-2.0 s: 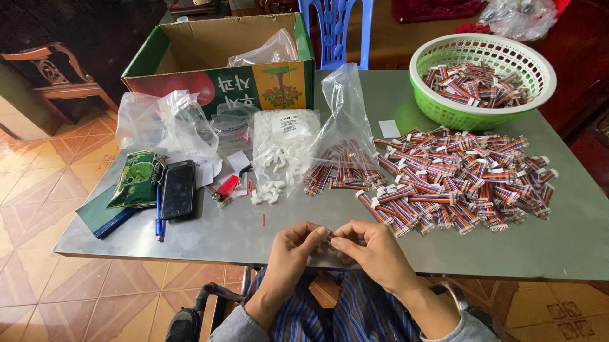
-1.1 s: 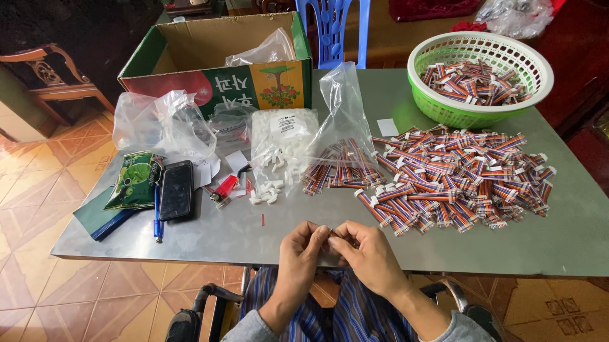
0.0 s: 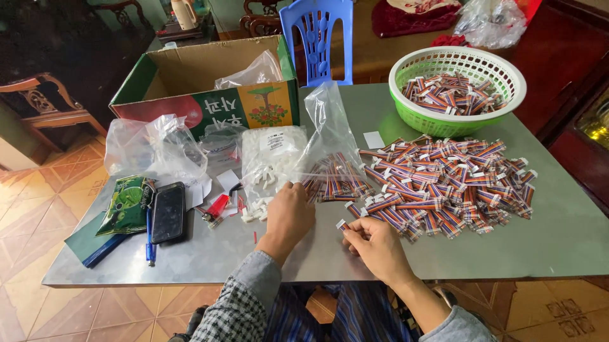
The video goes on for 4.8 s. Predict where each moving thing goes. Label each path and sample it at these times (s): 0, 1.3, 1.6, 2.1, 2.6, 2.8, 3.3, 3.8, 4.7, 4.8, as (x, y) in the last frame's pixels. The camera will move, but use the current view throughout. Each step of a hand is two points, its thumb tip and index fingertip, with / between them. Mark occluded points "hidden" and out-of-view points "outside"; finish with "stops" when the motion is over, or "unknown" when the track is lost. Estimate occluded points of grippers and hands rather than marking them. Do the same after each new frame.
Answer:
striped ribbon cable: (309, 190) (331, 234) (333, 242) (327, 264) (328, 271) (333, 273) (336, 270) (323, 252) (335, 239) (334, 240)
left hand: (304, 205)/(300, 204) (331, 253)/(331, 261) (333, 260)/(331, 269) (322, 250)/(320, 246) (324, 249)/(324, 255) (327, 251)/(323, 255) (324, 247)/(321, 253) (316, 240)/(315, 246) (272, 223)/(263, 224) (268, 220)/(266, 223)
right hand: (346, 232)/(346, 241) (325, 248)/(328, 255) (327, 247)/(333, 257) (318, 254)/(327, 267) (318, 258)/(329, 272) (321, 261)/(328, 272) (323, 258)/(341, 269) (319, 249)/(320, 259) (334, 240)/(334, 249) (334, 241)/(335, 251)

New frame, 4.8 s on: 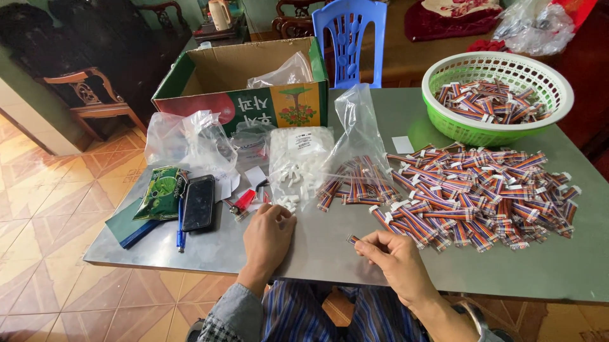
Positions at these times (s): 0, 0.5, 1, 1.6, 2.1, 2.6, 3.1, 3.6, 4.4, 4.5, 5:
striped ribbon cable: (358, 243) (360, 246) (356, 249) (359, 253) (360, 256) (359, 257) (359, 257) (358, 254) (356, 254) (356, 255) (349, 255)
small white plastic connector: (285, 215) (339, 241) (345, 244) (347, 248) (350, 251) (348, 252) (349, 252) (347, 249) stops
left hand: (292, 219)/(290, 221) (339, 245)/(340, 232) (340, 240)/(344, 237) (342, 244)/(347, 242) (345, 254)/(348, 244) (343, 255)/(347, 248) (344, 254)/(349, 246) (343, 251)/(348, 244) (343, 250)/(348, 245) (342, 252)/(348, 246) (340, 244)/(341, 258)
right hand: (358, 244)/(358, 255) (357, 246)/(360, 258) (354, 249)/(353, 257) (355, 252)/(358, 263) (356, 254)/(361, 267) (355, 256)/(358, 267) (353, 255)/(357, 269) (352, 256)/(357, 269) (350, 255)/(352, 265) (348, 257)/(353, 269) (347, 253)/(348, 263)

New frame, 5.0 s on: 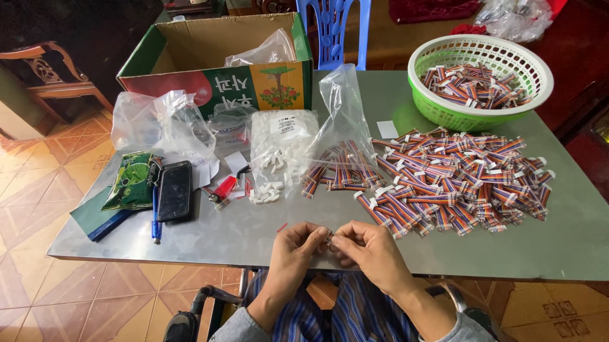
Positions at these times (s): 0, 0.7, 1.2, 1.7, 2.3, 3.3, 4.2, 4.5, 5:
striped ribbon cable: (335, 240) (333, 242) (334, 241) (356, 222) (356, 220) hidden hidden hidden hidden
striped ribbon cable: (312, 182) (312, 182) (312, 182) (312, 182) (313, 191) (346, 225) (336, 252) (338, 253) (339, 260)
small white plastic connector: (330, 236) hidden hidden (350, 216) (350, 214) hidden hidden hidden hidden
left hand: (326, 229)/(327, 243) (327, 229)/(327, 246) (329, 228)/(328, 243) (321, 197)/(308, 185) (294, 202)/(303, 193) (339, 246)/(329, 212) (334, 234)/(332, 238) (335, 234)/(331, 240) (337, 239)/(333, 244)
right hand: (333, 238)/(334, 248) (330, 240)/(336, 249) (332, 237)/(339, 251) (352, 222)/(354, 236) (354, 222)/(351, 229) (336, 230)/(335, 237) (327, 242)/(334, 256) (332, 242)/(336, 253) (328, 247)/(337, 260)

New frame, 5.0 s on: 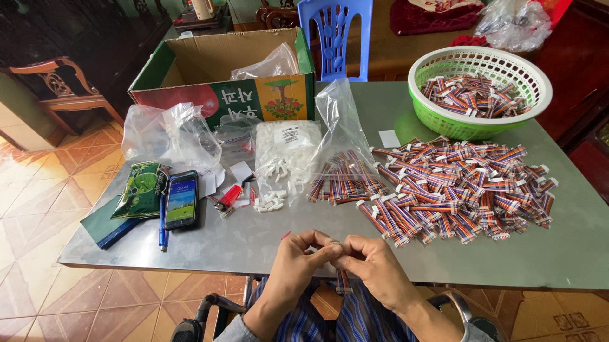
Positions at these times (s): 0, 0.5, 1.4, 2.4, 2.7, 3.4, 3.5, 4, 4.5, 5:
striped ribbon cable: (342, 268) (337, 249) (345, 237) (346, 234) (347, 234) (344, 240) (344, 240) (346, 242) (345, 245) (344, 246)
left hand: (340, 247)/(336, 252) (335, 238)/(331, 247) (282, 206)/(279, 206) (332, 242)/(334, 241) (333, 244)/(333, 245) (327, 231)/(332, 227) (328, 232)/(333, 228) (329, 233)/(332, 229) (331, 239)/(335, 233) (332, 245)/(335, 238)
right hand: (331, 255)/(340, 268) (331, 249)/(339, 261) (345, 239)/(344, 247) (348, 237)/(345, 245) (348, 237)/(345, 244) (342, 242)/(341, 249) (343, 242)/(342, 250) (342, 243)/(343, 252) (343, 243)/(349, 260) (342, 247)/(345, 260)

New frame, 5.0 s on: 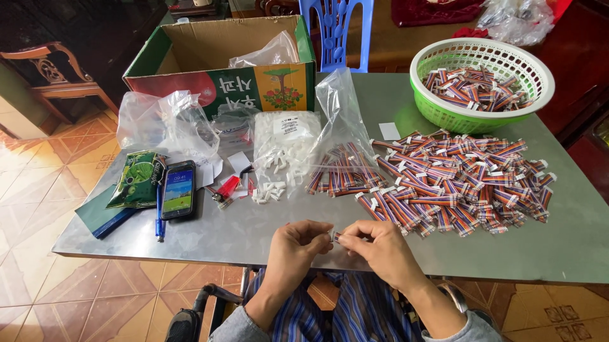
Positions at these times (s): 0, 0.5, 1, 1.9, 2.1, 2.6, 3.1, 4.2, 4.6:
striped ribbon cable: (343, 237) (342, 237) (342, 236) (337, 240) (334, 242) (334, 240) (337, 240) (373, 208) (374, 209)
striped ribbon cable: hidden hidden hidden hidden hidden hidden hidden (328, 174) (325, 203)
small white plastic connector: (333, 235) (334, 234) (334, 234) (333, 235) hidden hidden hidden (363, 196) (363, 197)
left hand: (330, 236)/(333, 229) (331, 235)/(335, 229) (331, 234)/(335, 229) (329, 228)/(329, 244) (331, 232)/(332, 244) (331, 228)/(327, 245) (333, 229)/(331, 241) (327, 178)/(319, 188) (318, 211)/(311, 200)
right hand: (339, 238)/(343, 251) (338, 234)/(344, 250) (338, 238)/(340, 249) (333, 237)/(335, 246) (336, 237)/(338, 249) (332, 239)/(340, 252) (333, 237)/(335, 249) (367, 221)/(373, 206) (369, 210)/(376, 202)

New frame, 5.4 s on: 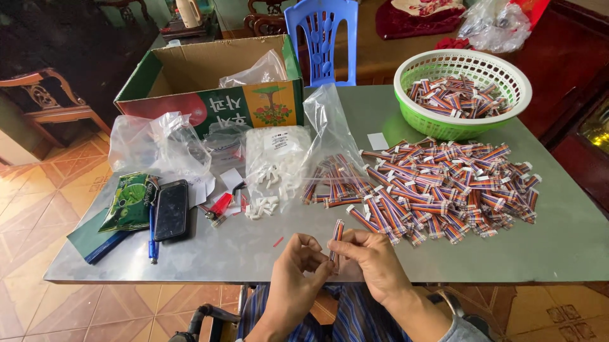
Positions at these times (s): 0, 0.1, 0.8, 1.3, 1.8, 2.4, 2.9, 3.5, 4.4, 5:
striped ribbon cable: (336, 243) (336, 243) (330, 266) (331, 265) (333, 265) stops
left hand: (330, 264)/(317, 255) (332, 261)/(317, 250) (328, 252)/(323, 256) (329, 248)/(325, 254) (331, 245)/(326, 250) (331, 245)/(329, 250) (329, 247)/(324, 253) stops
right hand: (329, 244)/(339, 252) (329, 245)/(333, 253) (320, 260)/(330, 273) (320, 258)/(336, 271) (323, 256)/(339, 269) (326, 259)/(341, 269) (325, 257)/(336, 269) (326, 258)/(335, 267) (326, 260)/(340, 270) (325, 258)/(342, 270)

